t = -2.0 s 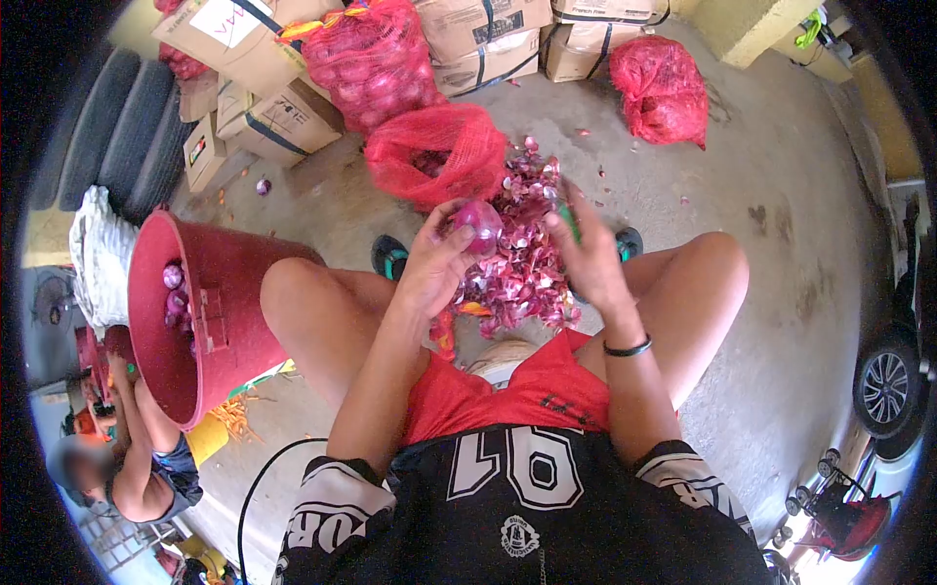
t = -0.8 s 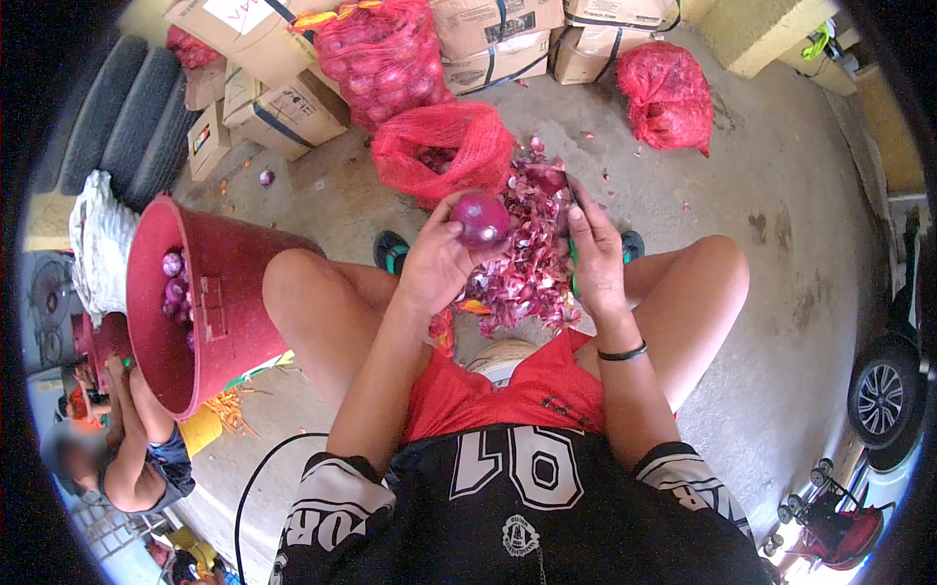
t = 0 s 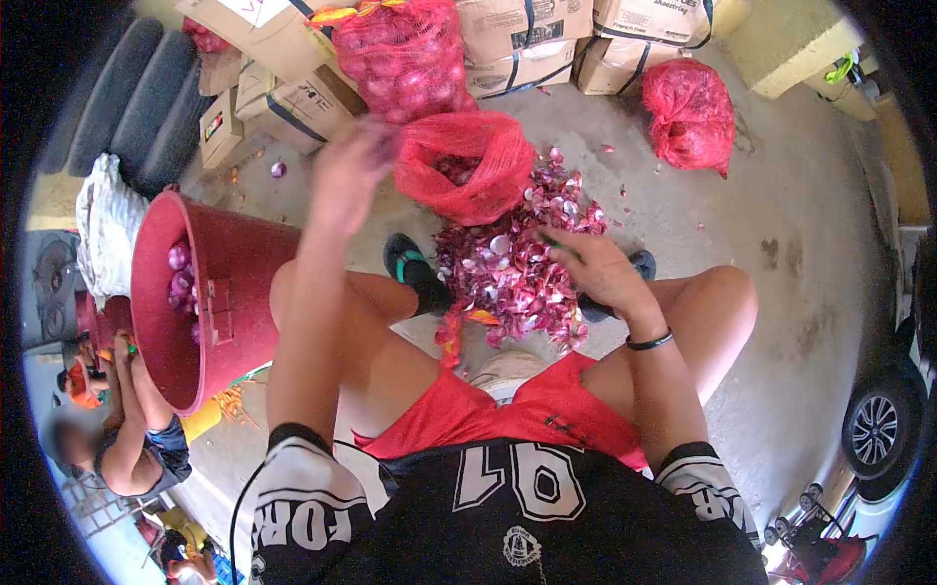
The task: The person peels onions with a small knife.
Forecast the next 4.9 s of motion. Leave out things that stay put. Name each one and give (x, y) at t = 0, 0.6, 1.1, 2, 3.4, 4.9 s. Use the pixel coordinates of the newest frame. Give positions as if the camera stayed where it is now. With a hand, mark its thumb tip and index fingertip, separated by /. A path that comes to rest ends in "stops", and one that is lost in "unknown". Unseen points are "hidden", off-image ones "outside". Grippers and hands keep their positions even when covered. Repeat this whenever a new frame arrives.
red onion: hidden hidden (453, 143) (512, 219) (519, 243) (501, 231)
small green-handled knife: (553, 243) (558, 225) (572, 218) (557, 247) (553, 251) (553, 241)
left hand: (363, 137)/(376, 126) (474, 180)/(465, 168) (473, 151)/(458, 132) (517, 252)/(497, 194) (505, 247)/(510, 219) (502, 241)/(485, 206)
right hand: (558, 256)/(551, 232) (564, 242)/(553, 210) (570, 228)/(570, 197) (555, 271)/(562, 221) (550, 263)/(549, 225) (554, 259)/(563, 216)

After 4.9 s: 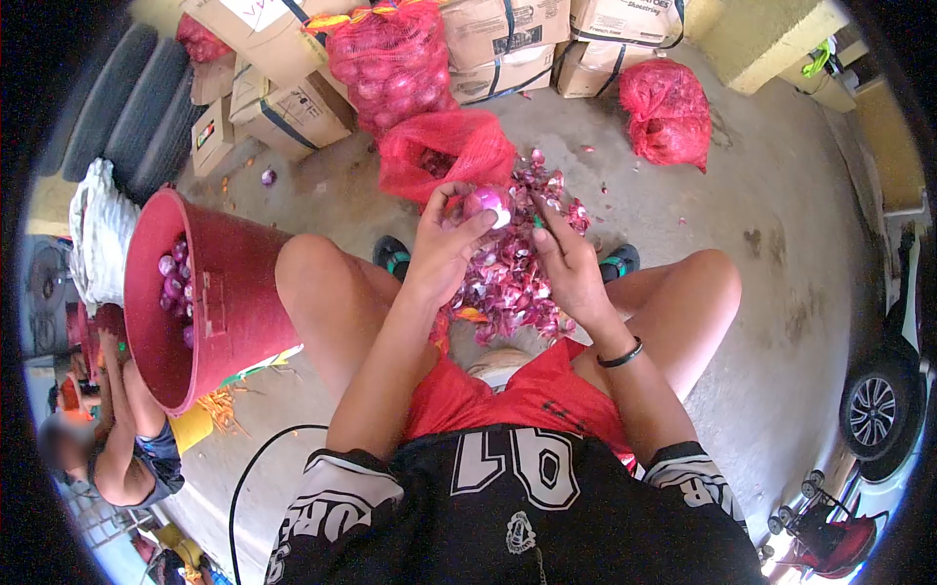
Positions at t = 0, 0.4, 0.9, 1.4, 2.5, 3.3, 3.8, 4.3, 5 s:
red onion: (486, 209) (489, 208) (497, 213) (489, 216) (491, 213) (499, 216) (502, 228) stops
small green-handled knife: (536, 218) (518, 227) (559, 229) (576, 232) (568, 217) (534, 233) (552, 231) (531, 240) (530, 247)
left hand: (488, 217)/(471, 188) (494, 220)/(473, 190) (488, 223)/(484, 184) (481, 218)/(481, 189) (478, 218)/(483, 186) (500, 226)/(490, 194) (497, 240)/(496, 203) stops
right hand: (538, 234)/(544, 196) (522, 244)/(522, 195) (555, 221)/(541, 190) (574, 208)/(564, 180) (567, 220)/(571, 191) (528, 243)/(538, 195) (546, 241)/(547, 213) (531, 254)/(526, 213) (527, 260)/(525, 211)

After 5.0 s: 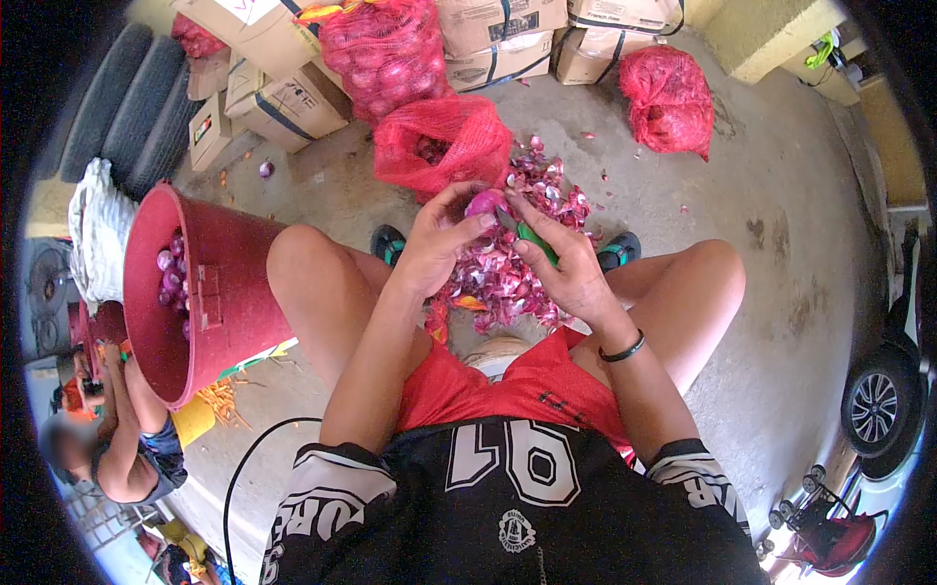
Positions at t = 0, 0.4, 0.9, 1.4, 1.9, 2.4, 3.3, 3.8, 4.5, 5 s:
small green-handled knife: (523, 233) (533, 221) (532, 222) (560, 204) (527, 224) (546, 220) (545, 216) (537, 221) (513, 236) (533, 219)
left hand: (487, 219)/(486, 187) (488, 221)/(491, 185) (480, 216)/(484, 183) (463, 197)/(471, 173) (471, 200)/(464, 182) (469, 196)/(469, 182) (477, 206)/(479, 182) (485, 220)/(481, 178) (475, 201)/(467, 179) (479, 207)/(478, 180)
right hand: (520, 245)/(517, 195) (528, 234)/(522, 196) (529, 233)/(523, 192) (557, 216)/(557, 184) (527, 245)/(523, 192) (543, 242)/(542, 199) (538, 230)/(537, 182) (533, 237)/(526, 192) (508, 252)/(515, 192) (529, 230)/(520, 197)

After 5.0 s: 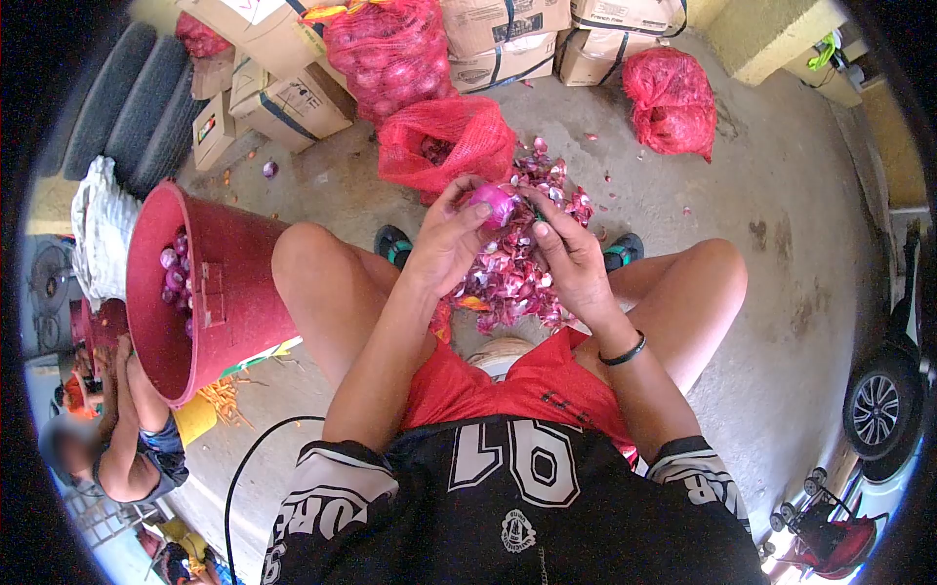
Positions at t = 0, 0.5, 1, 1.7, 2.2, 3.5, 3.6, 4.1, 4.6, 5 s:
red onion: (489, 206) (496, 213) (492, 209) (493, 204) (489, 204) (489, 202) (488, 202) (487, 208) (501, 239) (497, 233)
small green-handled knife: (537, 218) (563, 214) (591, 226) (569, 223) (562, 219) (526, 237) (526, 237) (563, 278) (572, 289) (575, 288)
left hand: (484, 206)/(483, 179) (487, 227)/(486, 177) (472, 216)/(482, 172) (499, 231)/(482, 176) (496, 228)/(481, 179) (486, 223)/(478, 178) (480, 220)/(478, 179) (480, 230)/(481, 180) (497, 267)/(511, 211) (500, 264)/(504, 205)
right hand: (533, 229)/(525, 196) (557, 213)/(546, 182) (594, 202)/(579, 166) (560, 236)/(568, 191) (558, 231)/(559, 192) (525, 249)/(524, 199) (525, 249)/(524, 197) (543, 254)/(529, 212) (541, 260)/(527, 229) (544, 262)/(530, 224)

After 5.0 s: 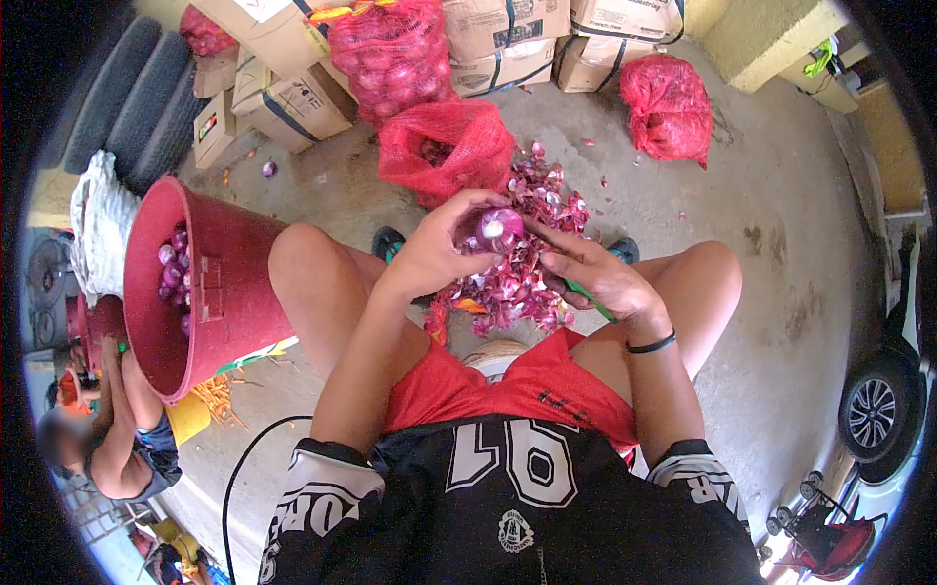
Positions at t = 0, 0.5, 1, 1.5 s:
red onion: (496, 230) (498, 212) (494, 202) (493, 216)
small green-handled knife: (572, 284) (571, 277) (565, 257) (534, 236)
left hand: (499, 261)/(503, 202) (487, 231)/(492, 181) (479, 209)/(494, 181) (476, 203)/(503, 191)
right hand: (543, 258)/(529, 222) (553, 245)/(527, 209) (554, 243)/(539, 200) (532, 250)/(522, 200)

